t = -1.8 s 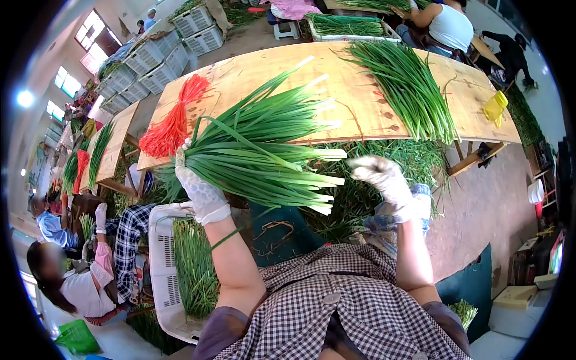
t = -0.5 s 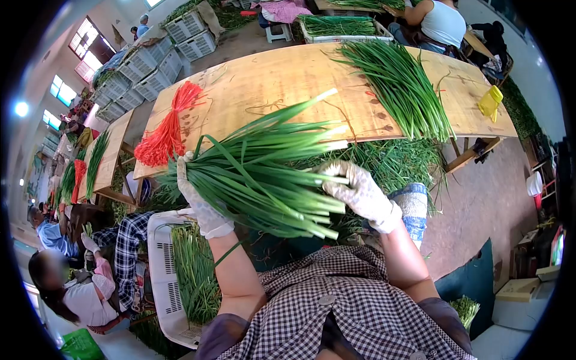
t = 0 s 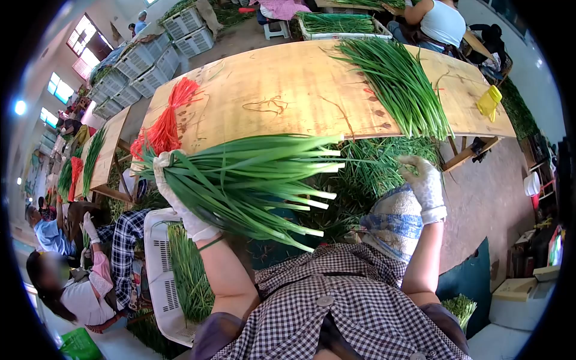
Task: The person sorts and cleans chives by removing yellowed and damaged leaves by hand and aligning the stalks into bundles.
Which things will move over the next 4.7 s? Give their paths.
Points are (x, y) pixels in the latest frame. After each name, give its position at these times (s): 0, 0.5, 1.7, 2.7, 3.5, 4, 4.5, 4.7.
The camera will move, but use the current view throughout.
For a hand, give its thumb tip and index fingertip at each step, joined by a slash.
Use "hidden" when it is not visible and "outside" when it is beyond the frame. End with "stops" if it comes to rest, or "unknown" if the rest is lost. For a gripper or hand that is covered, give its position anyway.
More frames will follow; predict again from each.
large bunch of green chives: (245, 183) (246, 194) (243, 200) (247, 203) (205, 223) (209, 225) (257, 142) (258, 143)
left hand: (158, 162)/(166, 164) (160, 161)/(171, 166) (144, 182)/(151, 186) (149, 183)/(157, 185) (154, 229)/(160, 212) (126, 209)/(127, 200) (190, 136)/(198, 130) (205, 144)/(211, 137)
right hand: (399, 168)/(400, 158) (345, 184)/(341, 182) (355, 166)/(353, 150) (363, 158)/(360, 153) (372, 126)/(377, 127) (266, 168)/(269, 166) (357, 176)/(349, 174) (354, 173)/(347, 168)

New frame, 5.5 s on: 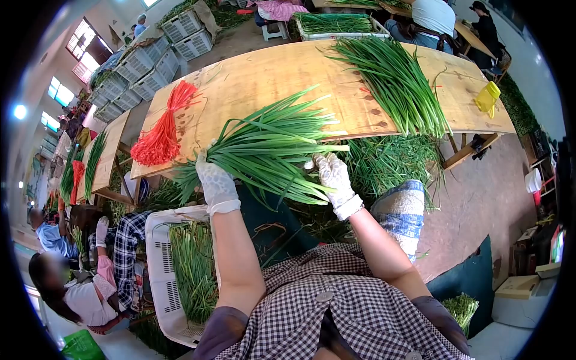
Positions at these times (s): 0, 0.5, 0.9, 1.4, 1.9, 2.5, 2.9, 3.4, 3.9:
large bunch of green chives: (263, 151) (267, 149) (252, 148) (247, 144) (264, 149) (272, 115) (273, 92) stops
small bunch of green chives: hidden hidden hidden hidden hidden hidden hidden (256, 143) (267, 155)
left hand: (200, 148)/(210, 143) (199, 143)/(211, 137) (183, 145)/(192, 137) (181, 142)/(188, 135) (188, 138)/(194, 135) (216, 58)/(222, 52) (188, 128)/(190, 125) (268, 159)/(267, 157) (277, 175)/(279, 171)
right hand: (313, 158)/(313, 161) (317, 156)/(315, 153) (356, 146)/(349, 157) (324, 158)/(315, 147) (317, 181)/(310, 170) (314, 174)/(317, 89) (316, 107)/(311, 82) (295, 163)/(299, 153) (295, 184)/(290, 186)

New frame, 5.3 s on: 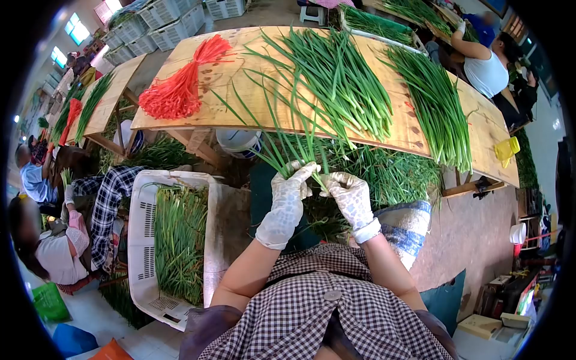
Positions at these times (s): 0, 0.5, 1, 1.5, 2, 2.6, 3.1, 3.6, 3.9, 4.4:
small bunch of green chives: (292, 148) (277, 132) (249, 139) (264, 143) (292, 143) (281, 142) (285, 155) (263, 146) (286, 144) (254, 145)
left hand: (310, 164)/(307, 161) (273, 144)/(294, 145) (273, 147)/(278, 146) (299, 156)/(305, 156) (326, 157)/(322, 159) (303, 156)/(316, 154) (313, 172)/(316, 174) (286, 159)/(290, 156) (314, 163)/(312, 161) (289, 156)/(285, 154)
right hand: (324, 182)/(322, 180) (342, 118)/(349, 108) (368, 223)/(365, 216) (345, 145)/(343, 145) (343, 166)/(340, 166) (339, 194)/(331, 193) (320, 187)/(322, 180) (371, 176)/(375, 177) (331, 174)/(328, 172) (331, 210)/(338, 209)

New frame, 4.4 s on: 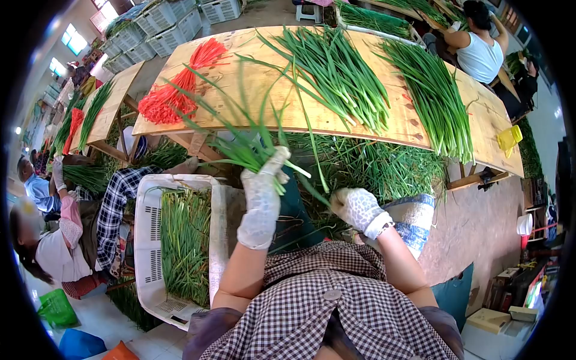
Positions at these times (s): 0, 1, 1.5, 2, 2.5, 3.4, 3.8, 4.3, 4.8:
small bunch of green chives: (249, 144) (269, 135) (284, 143) (282, 141) (259, 129) (274, 133) (266, 133) (272, 134) (280, 134)
left hand: (285, 153)/(281, 151) (301, 142)/(305, 142) (311, 162)/(306, 158) (312, 160)/(308, 158) (290, 146)/(291, 135) (307, 158)/(306, 154) (303, 154)/(300, 149) (305, 163)/(306, 152) (309, 171)/(310, 158)
right hand: (331, 206)/(339, 204) (350, 124)/(353, 128) (325, 169)/(323, 169) (320, 169)/(324, 163) (337, 199)/(334, 193) (321, 176)/(321, 174) (313, 180)/(313, 173) (314, 194)/(309, 185) (314, 202)/(310, 192)

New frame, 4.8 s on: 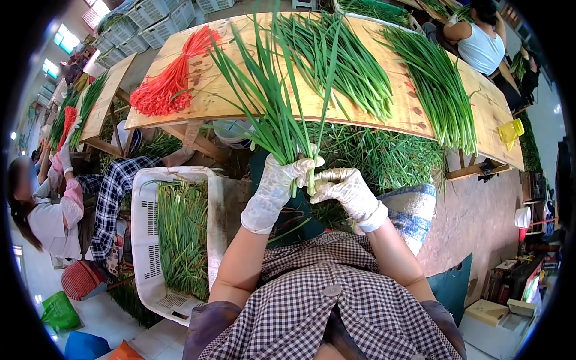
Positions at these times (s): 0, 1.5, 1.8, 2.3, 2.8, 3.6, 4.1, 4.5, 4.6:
small bunch of green chives: (279, 121) (220, 134) (253, 126) (250, 108) (252, 115) (271, 118) (256, 113) (253, 120) (263, 119)
left hand: (311, 160)/(311, 146) (261, 150)/(260, 137) (303, 153)/(296, 142) (297, 128)/(294, 133) (295, 133)/(296, 132) (317, 145)/(310, 137) (299, 134)/(292, 130) (296, 137)/(295, 137) (306, 139)/(305, 139)
right hand: (316, 193)/(312, 183) (316, 186)/(314, 166) (309, 178)/(311, 170) (331, 98)/(343, 98) (330, 97)/(337, 102) (323, 162)/(327, 159) (334, 95)/(346, 103) (347, 142)/(336, 152) (342, 170)/(331, 179)

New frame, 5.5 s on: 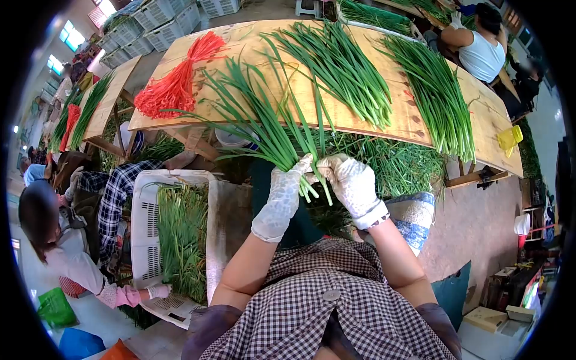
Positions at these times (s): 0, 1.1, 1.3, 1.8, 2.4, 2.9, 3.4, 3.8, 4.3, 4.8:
small bunch of green chives: (273, 135) (268, 141) (260, 141) (281, 145) (289, 141) (292, 142) (285, 144) (280, 144) (278, 139) (268, 139)
left hand: (310, 156)/(308, 154) (305, 163)/(303, 163) (299, 164)/(298, 164) (322, 186)/(311, 174) (320, 194)/(314, 178) (321, 191)/(314, 168) (323, 186)/(316, 169) (309, 168)/(308, 165) (313, 169)/(307, 157) (305, 157)/(305, 151)
right hand: (321, 171)/(323, 164) (320, 165)/(321, 153) (316, 162)/(320, 156) (332, 116)/(344, 120) (324, 173)/(329, 172) (326, 167)/(331, 161) (333, 142)/(340, 146) (354, 190)/(361, 188) (324, 175)/(322, 172) (348, 150)/(352, 142)

